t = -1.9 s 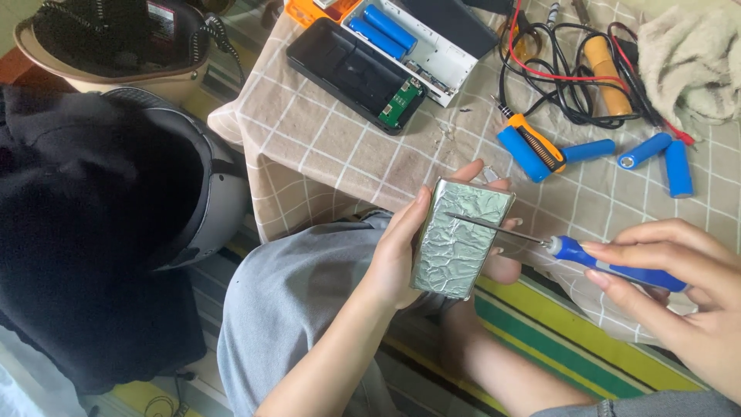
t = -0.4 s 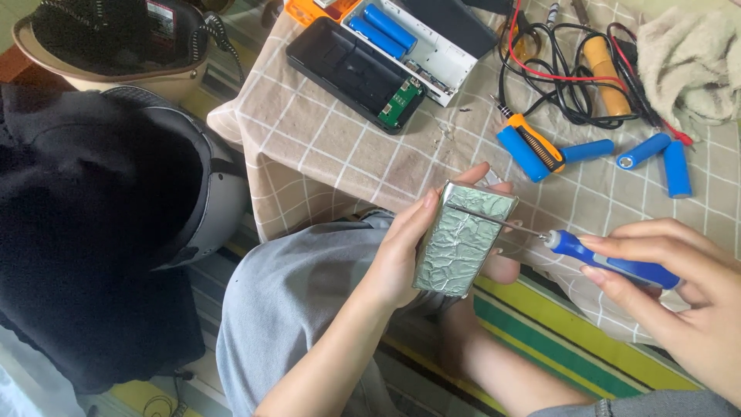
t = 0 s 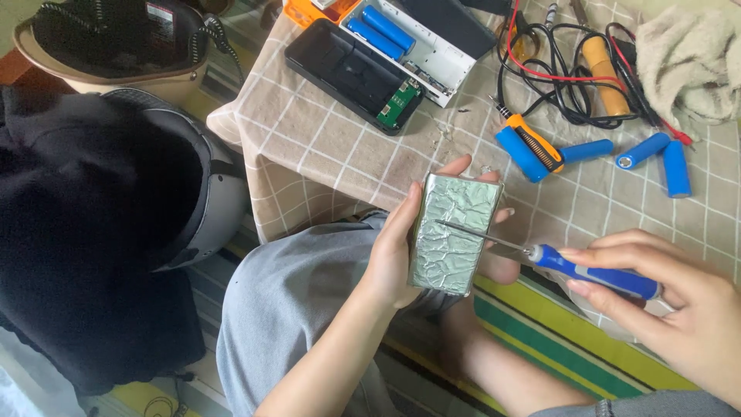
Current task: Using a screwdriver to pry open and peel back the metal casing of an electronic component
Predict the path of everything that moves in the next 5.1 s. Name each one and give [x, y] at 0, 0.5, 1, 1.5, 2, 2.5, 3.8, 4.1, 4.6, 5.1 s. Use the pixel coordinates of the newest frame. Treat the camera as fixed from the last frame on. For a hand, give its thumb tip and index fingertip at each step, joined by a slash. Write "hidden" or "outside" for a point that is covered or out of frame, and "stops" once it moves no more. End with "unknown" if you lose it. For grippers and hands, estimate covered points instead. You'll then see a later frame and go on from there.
blue and grey screwdriver: [558, 259] [543, 281] [587, 251] [577, 260] [601, 238] [596, 248] [603, 250] [603, 249] [616, 244] [618, 247]
left hand: [418, 185]/[469, 159] [394, 178]/[448, 149] [400, 183]/[459, 152] [432, 196]/[467, 167] [481, 235]/[479, 170] [484, 234]/[488, 189] [489, 237]/[499, 224] [490, 233]/[492, 231] [498, 250]/[495, 208] [505, 256]/[506, 232]
right hand: [582, 295]/[569, 258] [567, 311]/[546, 277] [596, 281]/[579, 267] [591, 277]/[591, 268] [655, 232]/[647, 280] [644, 232]/[639, 271] [644, 254]/[635, 245] [641, 250]/[634, 247] [658, 236]/[659, 250] [655, 241]/[662, 253]

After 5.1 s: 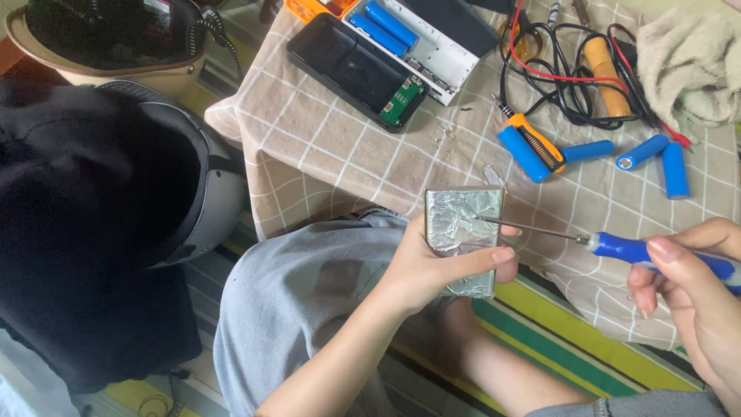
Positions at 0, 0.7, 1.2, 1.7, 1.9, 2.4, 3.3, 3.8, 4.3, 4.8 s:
silver foil pouch battery: [463, 241] [452, 234] [449, 233] [450, 235] [450, 235] [451, 238] [450, 240] [462, 240] [467, 232] [459, 215]
blue and grey screwdriver: [617, 248] [620, 249] [625, 248] [627, 248] [626, 248] [631, 243] [628, 244] [606, 251] [621, 244] [613, 256]
left hand: [507, 256]/[508, 232] [493, 248]/[488, 204] [492, 247]/[490, 198] [494, 251]/[490, 202] [494, 249]/[492, 199] [493, 251]/[493, 204] [446, 206]/[483, 199] [422, 191]/[504, 200] [445, 199]/[475, 166] [420, 192]/[443, 150]
right hand: [655, 243]/[661, 254] [656, 244]/[662, 247] [670, 242]/[668, 242] [672, 239]/[672, 245] [671, 238]/[673, 250] [679, 239]/[680, 251] [664, 243]/[669, 245] [636, 252]/[636, 248] [655, 262]/[673, 232] [636, 278]/[632, 260]

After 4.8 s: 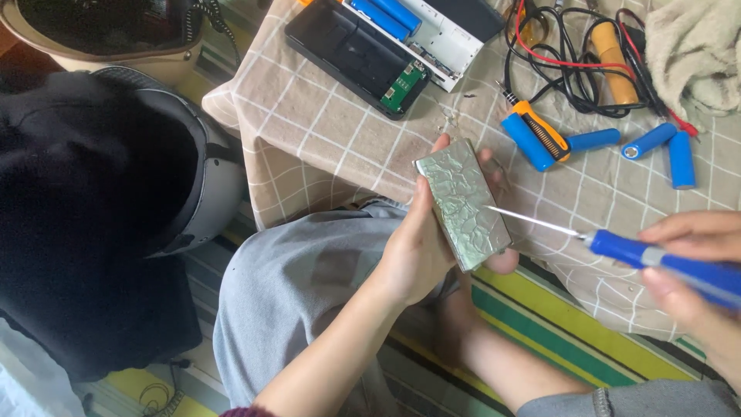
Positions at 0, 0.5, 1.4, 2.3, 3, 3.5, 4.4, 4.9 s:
silver foil pouch battery: [463, 205] [470, 207] [482, 185] [478, 182] [473, 171] [481, 166] [486, 168] [487, 170]
blue and grey screwdriver: [619, 248] [610, 251] hidden [620, 173] [674, 151] [654, 172] [631, 217] [636, 217]
left hand: [424, 181]/[448, 139] [437, 189]/[453, 133] [485, 234]/[471, 149] [460, 222]/[445, 135] [461, 217]/[433, 136] [475, 213]/[438, 134] [477, 213]/[443, 133] [476, 211]/[446, 132]
right hand: [643, 270]/[639, 251] [622, 296]/[648, 262] unknown

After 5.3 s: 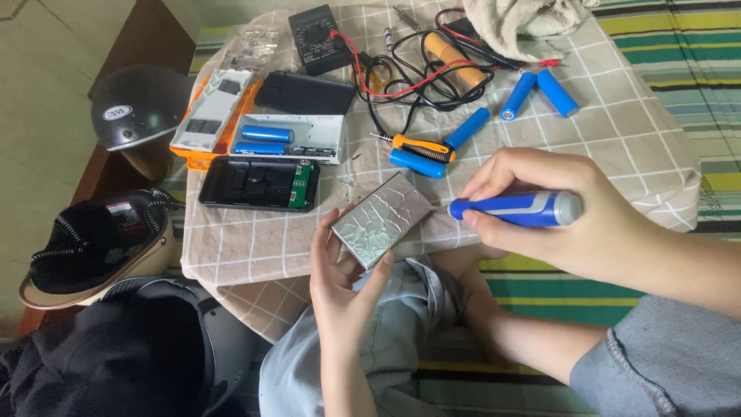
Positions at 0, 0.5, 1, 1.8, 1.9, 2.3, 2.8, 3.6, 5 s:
blue and grey screwdriver: [478, 210] [467, 217] [475, 223] [476, 238] [475, 238] [471, 236] [476, 257] [486, 245] [482, 249]
right hand: [467, 230]/[483, 212] [468, 248]/[465, 227] [476, 258]/[477, 228] [476, 268]/[477, 252] [475, 270]/[479, 250] [478, 274]/[470, 257] [487, 290]/[484, 279] [485, 271]/[474, 263] [481, 271]/[484, 268]

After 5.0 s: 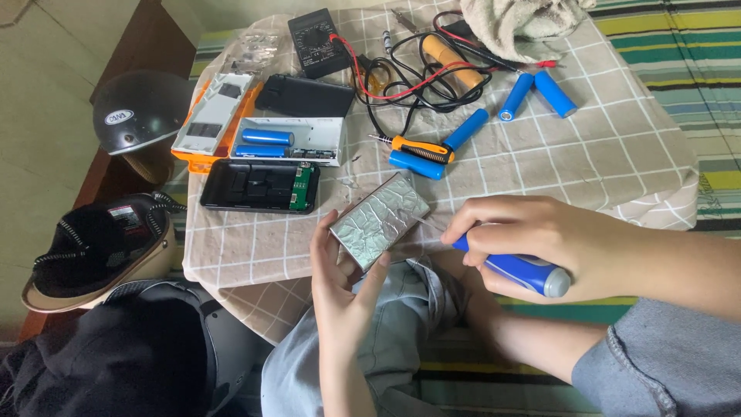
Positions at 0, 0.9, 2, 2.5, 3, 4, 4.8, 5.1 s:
blue and grey screwdriver: [479, 250] [476, 264] [475, 263] [475, 243] [475, 270] [477, 271] [470, 258] [471, 270]
right hand: [479, 271]/[481, 269] [473, 286]/[477, 281] [472, 288]/[471, 277] [472, 269]/[472, 259] [465, 277]/[474, 280] [472, 286]/[474, 279] [468, 269]/[429, 248] [465, 284]/[460, 274]

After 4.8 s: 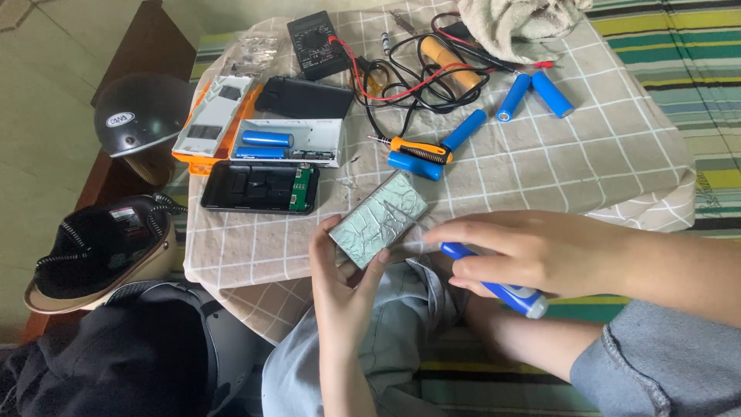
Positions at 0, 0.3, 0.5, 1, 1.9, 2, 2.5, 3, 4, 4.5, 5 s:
blue and grey screwdriver: [468, 258] [468, 270] [471, 273] [469, 269] [466, 280] [465, 286] [461, 276] stops
left hand: [384, 256]/[340, 220] [382, 256]/[339, 218] [380, 257]/[340, 223] [379, 254]/[345, 229] [377, 251]/[360, 229] stops
right hand: [466, 269]/[427, 248] [462, 284]/[457, 274] [463, 283]/[453, 270] [468, 276]/[446, 267] [466, 293]/[455, 278] [460, 296]/[455, 280] [461, 293]/[450, 272] stops

